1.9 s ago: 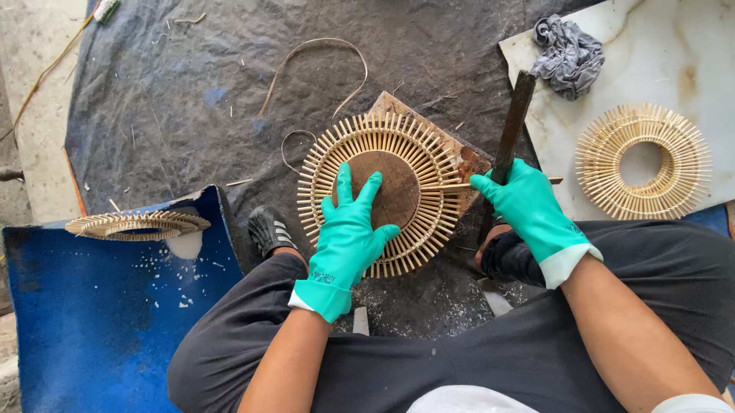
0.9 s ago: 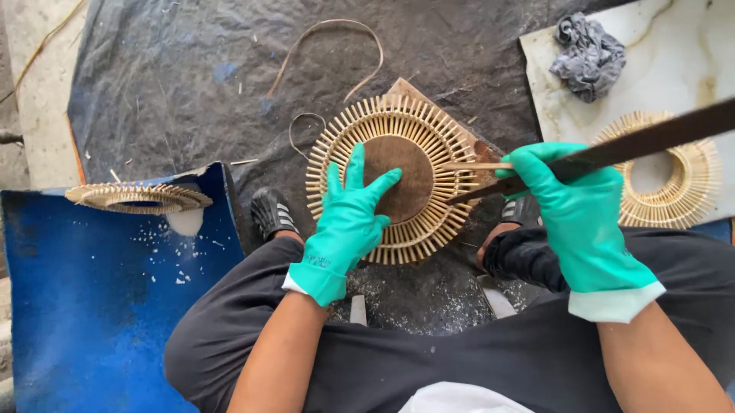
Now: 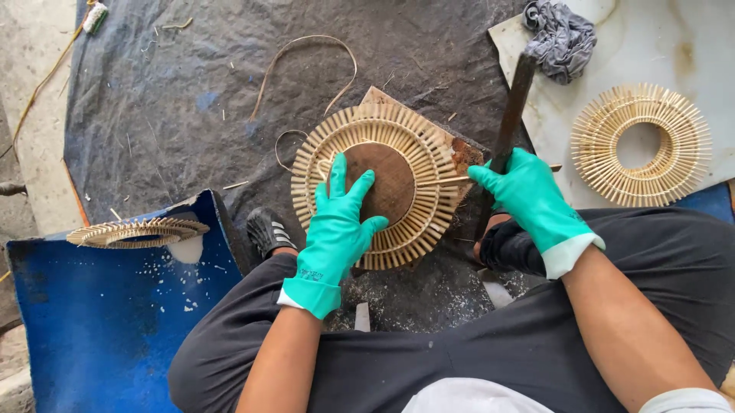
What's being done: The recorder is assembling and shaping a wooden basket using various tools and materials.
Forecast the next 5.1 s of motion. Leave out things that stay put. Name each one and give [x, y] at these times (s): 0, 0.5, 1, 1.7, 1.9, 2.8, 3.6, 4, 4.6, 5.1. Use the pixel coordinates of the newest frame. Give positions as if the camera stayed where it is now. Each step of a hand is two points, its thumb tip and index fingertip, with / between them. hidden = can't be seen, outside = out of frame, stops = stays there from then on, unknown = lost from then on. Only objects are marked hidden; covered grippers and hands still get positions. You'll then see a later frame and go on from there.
round spoked bamboo basket with brown wooden center: [376, 186] [378, 186] [380, 189] [381, 191] [380, 194] [377, 190] [399, 194] [387, 204] [388, 194] [393, 200]
long dark metal blade: [505, 140] [502, 138] [521, 128] [506, 131] [521, 125] [504, 120] [492, 147] [375, 90] stops
thin flat wooden stick: [487, 176] [478, 174] [497, 163] [485, 169] [493, 158] [483, 148] [462, 126] [378, 111] stops
left hand: [384, 226]/[371, 174] [393, 229]/[376, 177] [393, 229]/[371, 179] [396, 233]/[376, 172] [387, 236]/[377, 181] [380, 238]/[383, 175] [374, 206]/[342, 163] [369, 191]/[333, 154] stops
right hand: [472, 170]/[487, 173] [474, 167]/[490, 168] [484, 157]/[500, 161] [477, 165]/[492, 169] [487, 156]/[503, 158] [477, 156]/[496, 154] [475, 158]/[498, 151] [431, 122]/[441, 122] [360, 149]/[381, 139] [362, 149]/[376, 141]

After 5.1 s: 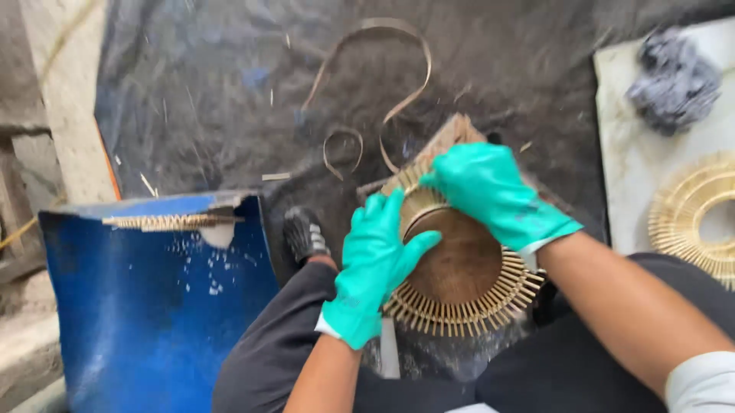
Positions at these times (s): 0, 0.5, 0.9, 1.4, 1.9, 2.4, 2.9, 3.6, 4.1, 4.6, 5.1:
round spoked bamboo basket with brown wooden center: [456, 250] [444, 226] [435, 226] [437, 220] [433, 221] [443, 220] outside [467, 271] [471, 256] [467, 260] [447, 264]
long dark metal blade: [497, 166] [497, 166] [497, 166] [497, 166] [497, 166] [497, 166] [497, 166] [497, 166] [497, 166] [497, 166] [590, 284]
left hand: [434, 238]/[395, 189] [364, 214]/[356, 195] [397, 243]/[356, 189] [401, 242]/[353, 206] [393, 236]/[328, 184] [362, 208]/[353, 200] outside [473, 270]/[468, 251] [499, 287]/[482, 214] [476, 306]/[497, 229] [475, 290]/[470, 217]
right hand: [428, 176]/[446, 169] [572, 79]/[583, 96] [493, 171]/[524, 173] [481, 153]/[514, 151] [490, 245]/[527, 228] [479, 206]/[492, 179] [564, 182]/[560, 165] [561, 223]/[569, 225] [520, 207]/[532, 199] [526, 241]/[536, 223] [519, 270]/[522, 260]

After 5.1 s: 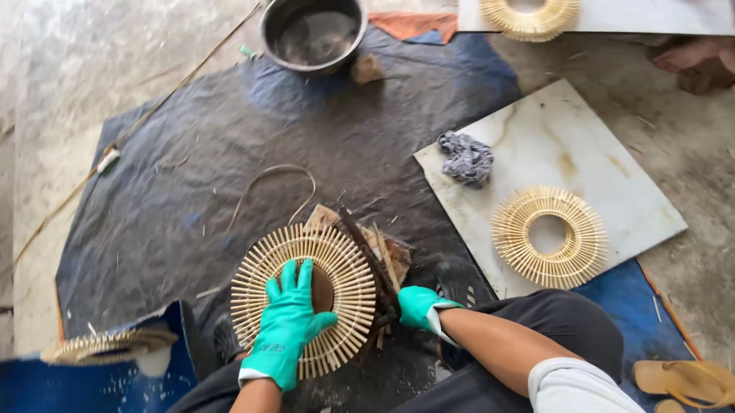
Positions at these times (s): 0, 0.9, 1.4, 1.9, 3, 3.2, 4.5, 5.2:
round spoked bamboo basket with brown wooden center: [303, 299] [303, 280] [301, 281] [303, 278] [302, 271] stops
long dark metal blade: [377, 270] [393, 235] [415, 331] [407, 350] [409, 341] [416, 340] stops
left hand: [334, 320]/[310, 259] [318, 303]/[320, 249] [333, 293]/[310, 250] [332, 296]/[314, 243] [330, 299]/[319, 240] [328, 301]/[324, 244] [338, 291]/[325, 242] [336, 291]/[319, 237]
right hand: [404, 319]/[407, 311] [407, 310]/[395, 302] [440, 283]/[417, 266] [421, 291]/[402, 283] [405, 298]/[399, 282] [402, 294]/[396, 278] [401, 294]/[396, 278] [410, 287]/[408, 272]

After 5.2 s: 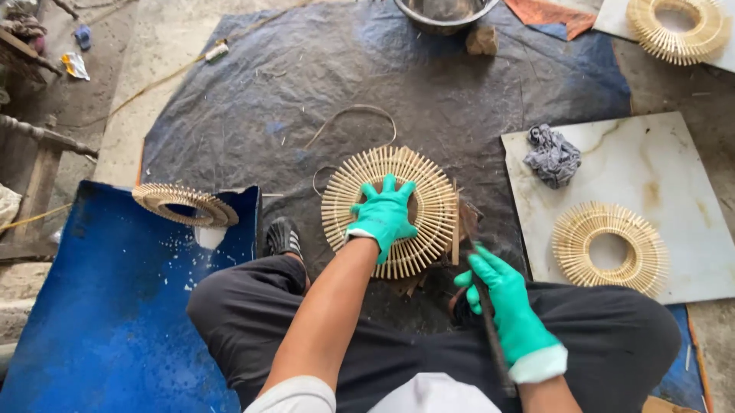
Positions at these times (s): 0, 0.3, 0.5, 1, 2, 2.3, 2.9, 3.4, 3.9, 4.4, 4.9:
long dark metal blade: [487, 304] [488, 299] [485, 297] [487, 304] [480, 291] [485, 297] [486, 288] [484, 291] [484, 291] [487, 287] [483, 292]

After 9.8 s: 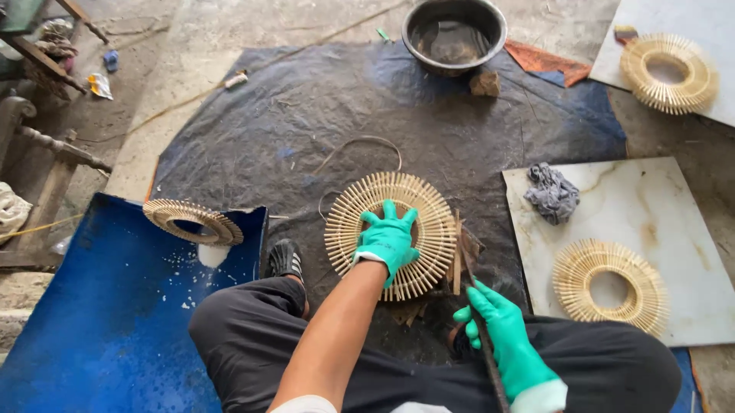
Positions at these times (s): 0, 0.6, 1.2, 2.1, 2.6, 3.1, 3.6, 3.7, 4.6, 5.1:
long dark metal blade: [481, 328] [482, 327] [484, 324] [487, 322] [487, 328] [463, 323] [464, 319] [459, 319] [463, 313] [463, 311]
left hand: [416, 259]/[414, 212] [416, 262]/[409, 208] [419, 261]/[410, 208] [419, 255]/[418, 214] [420, 257]/[420, 214] [411, 264]/[413, 223] [408, 270]/[414, 230] stops
right hand: [478, 293]/[477, 283] [475, 295]/[474, 286] [474, 293]/[472, 281] [484, 294]/[483, 282] [477, 302]/[475, 292] [463, 299]/[466, 284] [460, 296]/[459, 284] [458, 296]/[459, 285] [463, 296]/[463, 283] [463, 296]/[464, 282]

